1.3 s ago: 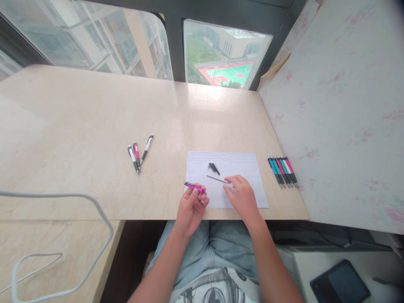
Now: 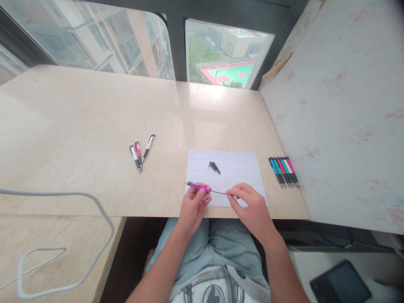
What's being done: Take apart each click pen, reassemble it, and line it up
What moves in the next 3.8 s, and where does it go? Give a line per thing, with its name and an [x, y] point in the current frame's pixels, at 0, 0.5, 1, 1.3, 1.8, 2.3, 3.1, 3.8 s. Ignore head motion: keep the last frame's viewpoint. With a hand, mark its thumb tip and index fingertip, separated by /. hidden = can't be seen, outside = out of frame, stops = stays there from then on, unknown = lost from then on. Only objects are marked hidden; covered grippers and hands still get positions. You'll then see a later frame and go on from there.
thin ink refill: [222, 194] [217, 194] [218, 193] [219, 192] [217, 191] [216, 194] [213, 193] [216, 190]
small pen spring: hidden hidden hidden hidden hidden hidden [220, 168] [232, 191]
right hand: [231, 196]/[225, 197] [225, 195]/[220, 193] [224, 193]/[219, 192] [224, 193]/[218, 192] [222, 193]/[217, 192] [223, 192]/[217, 190] [222, 172]/[217, 169] [234, 190]/[235, 190]

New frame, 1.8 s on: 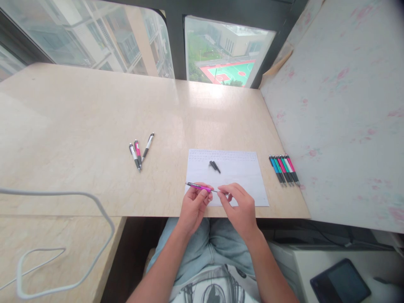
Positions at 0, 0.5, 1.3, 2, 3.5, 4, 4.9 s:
black pen front tube: [217, 167] [217, 167] [217, 167] [217, 167] [217, 167] [222, 166] [236, 192]
small pen spring: hidden hidden [220, 167] [232, 190] hidden hidden hidden
right hand: [222, 193]/[217, 192] [223, 191]/[218, 189] [223, 171]/[217, 169] [235, 190]/[236, 189] [220, 173]/[221, 170] [225, 171]/[225, 169] [243, 195]/[240, 194]

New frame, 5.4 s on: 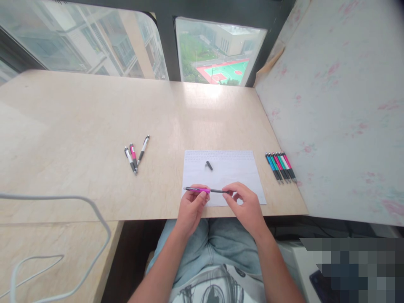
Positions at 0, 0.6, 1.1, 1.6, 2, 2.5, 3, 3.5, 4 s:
right hand: [226, 194]/[222, 193] [223, 194]/[221, 198] [222, 193]/[221, 194] [223, 193]/[222, 196] [222, 193]/[221, 197] [221, 195]/[221, 199] [221, 194]/[221, 201] [217, 173]/[217, 171] [214, 168]/[213, 168]

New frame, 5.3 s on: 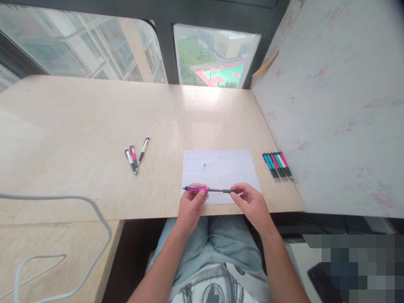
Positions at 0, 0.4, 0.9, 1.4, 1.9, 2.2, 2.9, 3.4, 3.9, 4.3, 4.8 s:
purple click pen (barrel): [196, 189] [197, 189] [198, 189] [199, 190] [201, 190] [201, 190] [204, 191] stops
black rubber grip sleeve: [228, 191] [222, 191] [216, 191] hidden hidden hidden hidden hidden hidden hidden hidden
silver pen tip cone: [205, 165] [205, 165] [205, 165] [205, 165] [212, 172] [233, 192] [224, 194] hidden hidden hidden hidden
right hand: [233, 193]/[231, 190] [227, 194]/[225, 191] [218, 195]/[217, 193] [213, 172]/[210, 166] [215, 174]/[213, 174] [233, 193]/[233, 191] [225, 196]/[222, 194] [225, 190]/[224, 201] [224, 194]/[222, 193] [224, 193]/[224, 203] [219, 198]/[220, 210]

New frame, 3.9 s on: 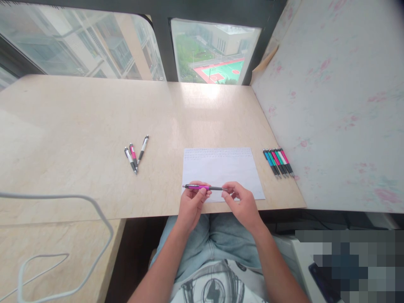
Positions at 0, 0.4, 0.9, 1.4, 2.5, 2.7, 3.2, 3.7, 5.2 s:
purple click pen (barrel): [205, 187] [204, 188] [206, 187] [215, 193] [220, 182] [226, 183] [234, 180] [237, 178] [239, 175]
left hand: [206, 189]/[204, 186] [206, 189]/[205, 186] [208, 189]/[207, 189] [216, 194]/[215, 193] [219, 199]/[218, 188] [216, 195]/[217, 189] [211, 191]/[215, 189] [211, 192]/[214, 189] [202, 192]/[206, 191]
right hand: [224, 192]/[222, 191] [225, 191]/[224, 200] [219, 196]/[221, 208] [218, 188]/[216, 173] [219, 187]/[225, 166] [226, 183]/[234, 163] [235, 177]/[244, 164] [238, 176]/[249, 161] [241, 171]/[254, 162]

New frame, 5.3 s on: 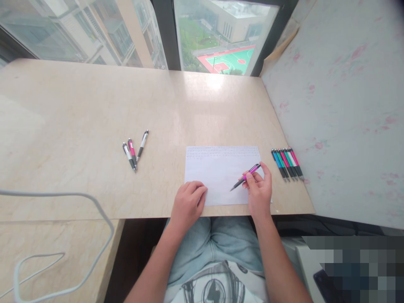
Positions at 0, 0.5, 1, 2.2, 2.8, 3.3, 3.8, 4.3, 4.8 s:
purple click pen (barrel): [246, 177] [242, 173] [228, 161] [219, 163] [220, 162] [232, 158] [228, 159] [250, 177] [266, 171]
right hand: [248, 173]/[261, 163] [243, 170]/[255, 159] [223, 151]/[213, 154] [205, 154]/[210, 163] [207, 154]/[210, 163] [220, 147]/[217, 158] [225, 151]/[231, 142] [249, 169]/[255, 158] [270, 175]/[268, 167]

